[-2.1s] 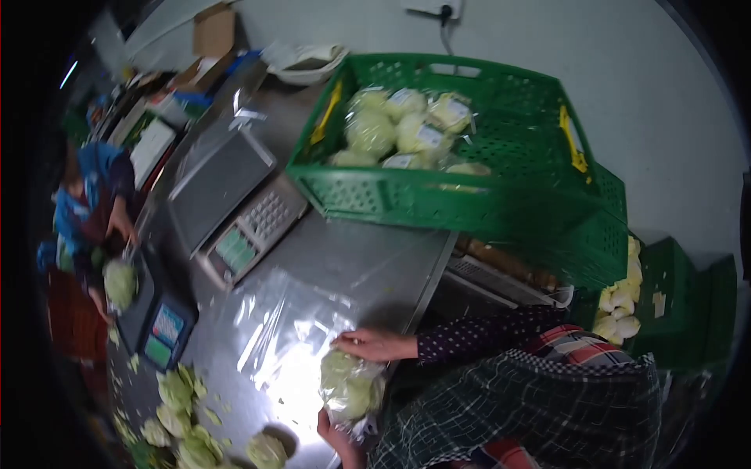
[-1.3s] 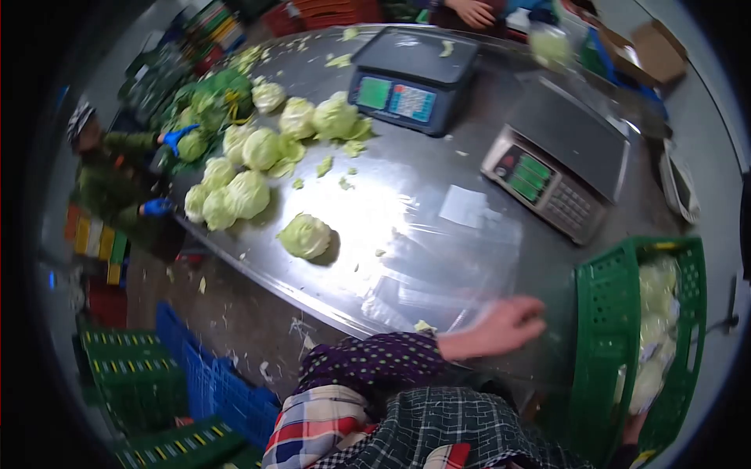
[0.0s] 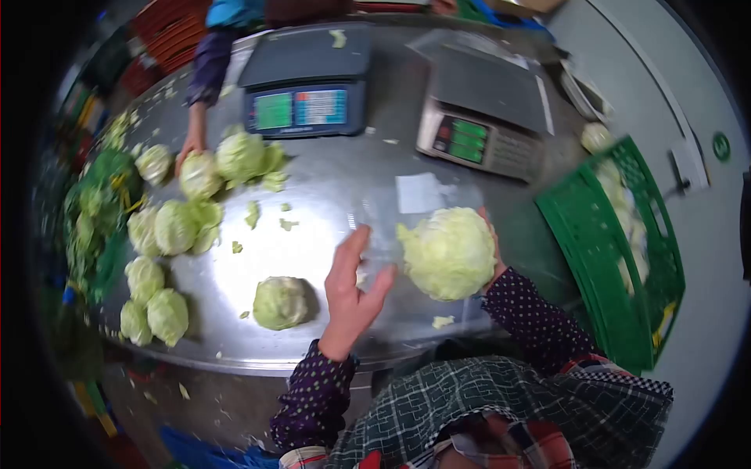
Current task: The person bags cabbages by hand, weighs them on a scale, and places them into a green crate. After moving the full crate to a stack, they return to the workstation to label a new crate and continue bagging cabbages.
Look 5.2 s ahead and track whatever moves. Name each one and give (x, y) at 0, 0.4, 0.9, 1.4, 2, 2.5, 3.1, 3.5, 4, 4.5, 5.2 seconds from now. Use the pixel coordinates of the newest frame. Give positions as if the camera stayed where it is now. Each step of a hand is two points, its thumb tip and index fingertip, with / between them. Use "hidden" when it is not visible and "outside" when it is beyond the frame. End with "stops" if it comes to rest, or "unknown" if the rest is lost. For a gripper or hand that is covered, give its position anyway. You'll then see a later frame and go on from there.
large pale green cabbage: (449, 253) (511, 280) (518, 283) (538, 314) (515, 330) (492, 330) (487, 311) (493, 303) (485, 284) (470, 272) (566, 360)
clear plastic bag: hidden hidden hidden (447, 259) (436, 252) (458, 245) (462, 247) (473, 266) (476, 271) (462, 260) (569, 339)
left hand: (400, 275)/(373, 230) (511, 306)/(489, 247) (510, 306)/(499, 257) (451, 307)/(457, 282) (434, 276)/(439, 267) (449, 267)/(455, 261) (449, 292)/(471, 271) (464, 310)/(497, 275) (503, 318)/(533, 288) (455, 337)/(461, 323) (585, 401)/(551, 402)
right hand: (480, 208)/(440, 215) (549, 268)/(531, 264) (553, 265)/(519, 259) (566, 295)/(544, 285) (542, 303)/(520, 300) (519, 295)/(493, 301) (517, 273)/(487, 272) (519, 295)/(500, 269) (496, 299)/(497, 271) (492, 245)/(493, 240) (637, 309)/(630, 303)

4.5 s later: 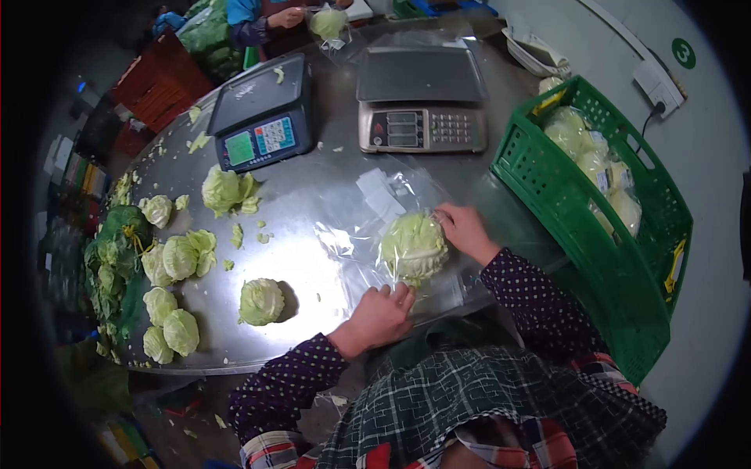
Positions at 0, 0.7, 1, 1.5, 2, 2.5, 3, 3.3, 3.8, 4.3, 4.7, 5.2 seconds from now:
large pale green cabbage: (413, 246) (411, 279) (425, 278) (432, 306) (454, 307) (464, 288) (455, 280) (437, 277) (420, 294) (427, 285) (699, 185) (652, 195)
clear plastic bag: (405, 237) (422, 269) (427, 262) (431, 315) (469, 321) (475, 288) (465, 295) (443, 275) (420, 294) (429, 285) (698, 182) (651, 195)
left hand: (405, 311)/(409, 297) (346, 314)/(325, 315) (377, 290)/(364, 299) (416, 365)/(410, 364) (413, 367)/(399, 312) (422, 280)/(424, 282) (405, 295)/(404, 296) (358, 275)/(370, 286) (372, 322)/(369, 325) (384, 287)/(387, 279) (616, 255)/(622, 236) (526, 270)/(522, 265)
right hand: (432, 216)/(436, 212) (502, 214)/(506, 213) (484, 204)/(490, 197) (430, 373)/(428, 359) (563, 337)/(564, 326) (515, 279)/(516, 278) (480, 302)/(479, 288) (503, 281)/(499, 284) (445, 271)/(443, 268) (478, 265)/(456, 258) (701, 198)/(682, 171) (655, 204)/(635, 196)

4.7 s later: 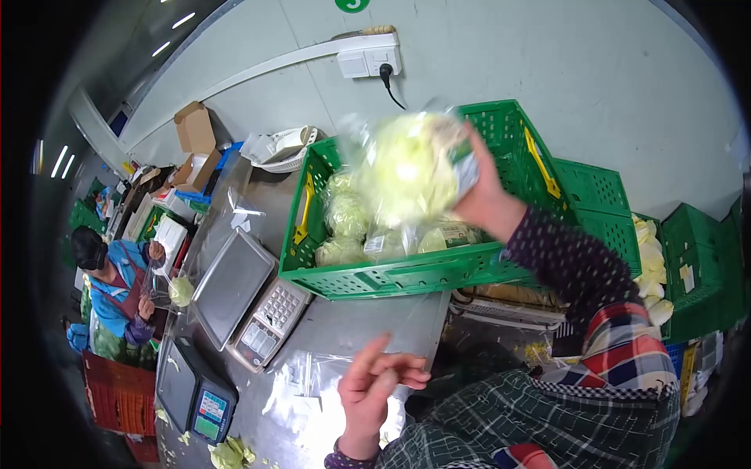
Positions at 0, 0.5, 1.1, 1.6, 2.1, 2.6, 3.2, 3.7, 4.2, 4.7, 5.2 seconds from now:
large pale green cabbage: (411, 168) (452, 157) hidden hidden hidden hidden (457, 160) stops
clear plastic bag: (407, 168) (452, 158) hidden hidden hidden hidden (457, 160) stops
round green cabbage: outside outside outside outside outside (377, 409) (417, 371) (395, 376) (383, 394) (381, 386) (365, 387)
clear plastic bag: hidden hidden hidden hidden hidden (332, 429) (335, 409) (328, 399) (331, 404) (333, 392) (348, 397)
left hand: (387, 370)/(388, 335) (394, 375)/(395, 366) outside outside outside (365, 436)/(343, 423) (368, 408)/(360, 404) (347, 407)/(344, 404) (360, 431)/(342, 406) (369, 416)/(339, 392) (380, 398)/(360, 380)
right hand: (465, 123)/(419, 135) (469, 144)/(446, 164) (346, 235)/(351, 222) (262, 430)/(258, 421) outside (345, 396)/(334, 412) (398, 349)/(383, 367) (380, 343)/(371, 361) (351, 370)/(350, 377) (381, 385)/(365, 355) (371, 363)/(386, 365)

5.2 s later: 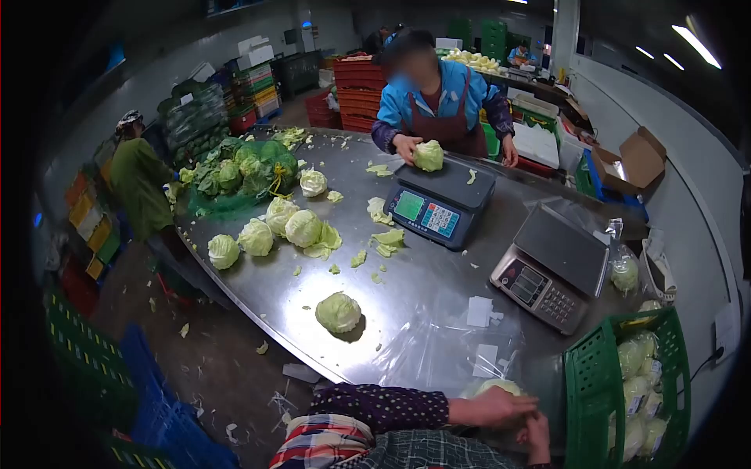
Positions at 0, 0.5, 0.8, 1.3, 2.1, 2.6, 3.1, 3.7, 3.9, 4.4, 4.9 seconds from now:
round green cabbage: (499, 396) (493, 392) (493, 390) (475, 369) (474, 418) (492, 411) (496, 419) (481, 409) (484, 409) (457, 405) (636, 421)
clear plastic bag: (490, 381) (488, 385) (498, 387) (485, 371) (473, 420) (485, 429) (495, 436) (483, 410) (487, 410) (456, 405) (637, 420)
left hand: (507, 418)/(532, 403) (461, 419)/(468, 413) (475, 391)/(466, 386) (450, 371)/(437, 366) (450, 433)/(449, 423) (460, 432)/(472, 420) (438, 432)/(463, 410) (458, 355)/(450, 373) (462, 355)/(457, 371) (426, 378)/(426, 373) (606, 409)/(606, 404)
right hand: (528, 403)/(517, 413) (522, 382)/(521, 387) (557, 363)/(559, 374) (545, 370)/(551, 374) (476, 449)/(472, 442) (469, 439)/(472, 435) outside (503, 441)/(500, 439) (519, 416)/(525, 410) (473, 411)/(482, 399) (644, 443)/(645, 420)

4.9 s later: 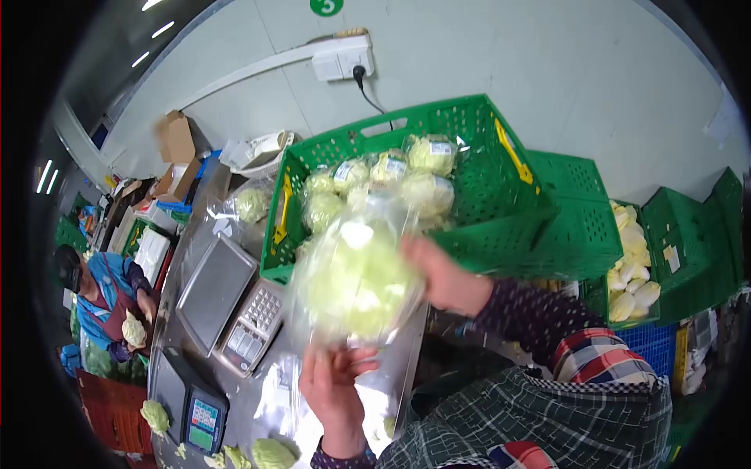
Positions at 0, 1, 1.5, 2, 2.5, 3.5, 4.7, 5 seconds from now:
round green cabbage: (356, 279) (470, 144) stops
clear plastic bag: (356, 276) (470, 144) stops
bagged green cabbage: (250, 204) (250, 204) (250, 204) (263, 222) (320, 129) (473, 194) stops
bagged cabbage with label: (287, 177) (287, 177) (287, 177) (287, 177) (287, 177) (287, 177) (259, 208) (262, 177)
left hand: (320, 353)/(326, 328) (260, 299)/(265, 295) (255, 225)/(259, 231) (246, 231)/(253, 237) (266, 138)/(286, 129) (286, 176)/(282, 167) (243, 226)/(249, 220) (249, 219)/(232, 195)
right hand: (396, 253)/(371, 238) (395, 150)/(395, 125) (236, 195)/(234, 177) (230, 207)/(248, 214) (309, 91)/(304, 112) (357, 124)/(355, 107) (241, 197)/(255, 199) (267, 130)/(264, 149)

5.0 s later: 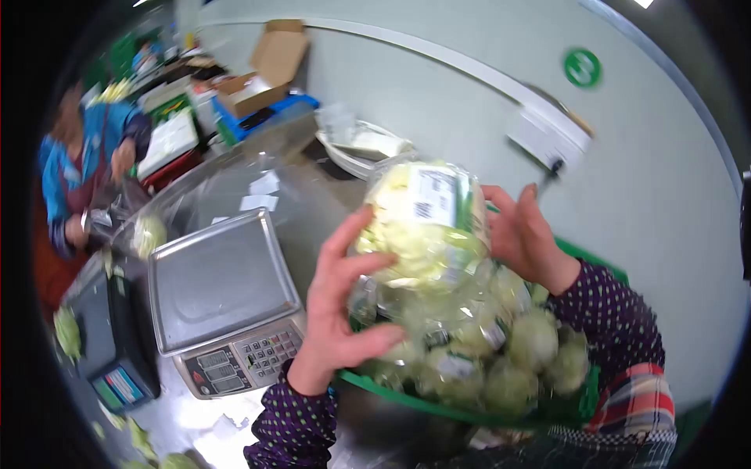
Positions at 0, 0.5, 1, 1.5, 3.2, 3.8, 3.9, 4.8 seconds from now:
bagged cabbage with label: (420, 226) (595, 363) (546, 397) (550, 390) hidden hidden hidden hidden
green crate with yellow handles: (481, 334) (481, 334) (481, 334) (481, 334) outside hidden hidden hidden
left hand: (405, 322)/(391, 251) (517, 356)/(514, 324) (488, 355)/(471, 334) (483, 355)/(462, 337) unknown
right hand: (507, 188)/(465, 199) (633, 334)/(608, 338) (568, 411)/(574, 377) (586, 332)/(594, 311) (621, 458)/(609, 461) unknown

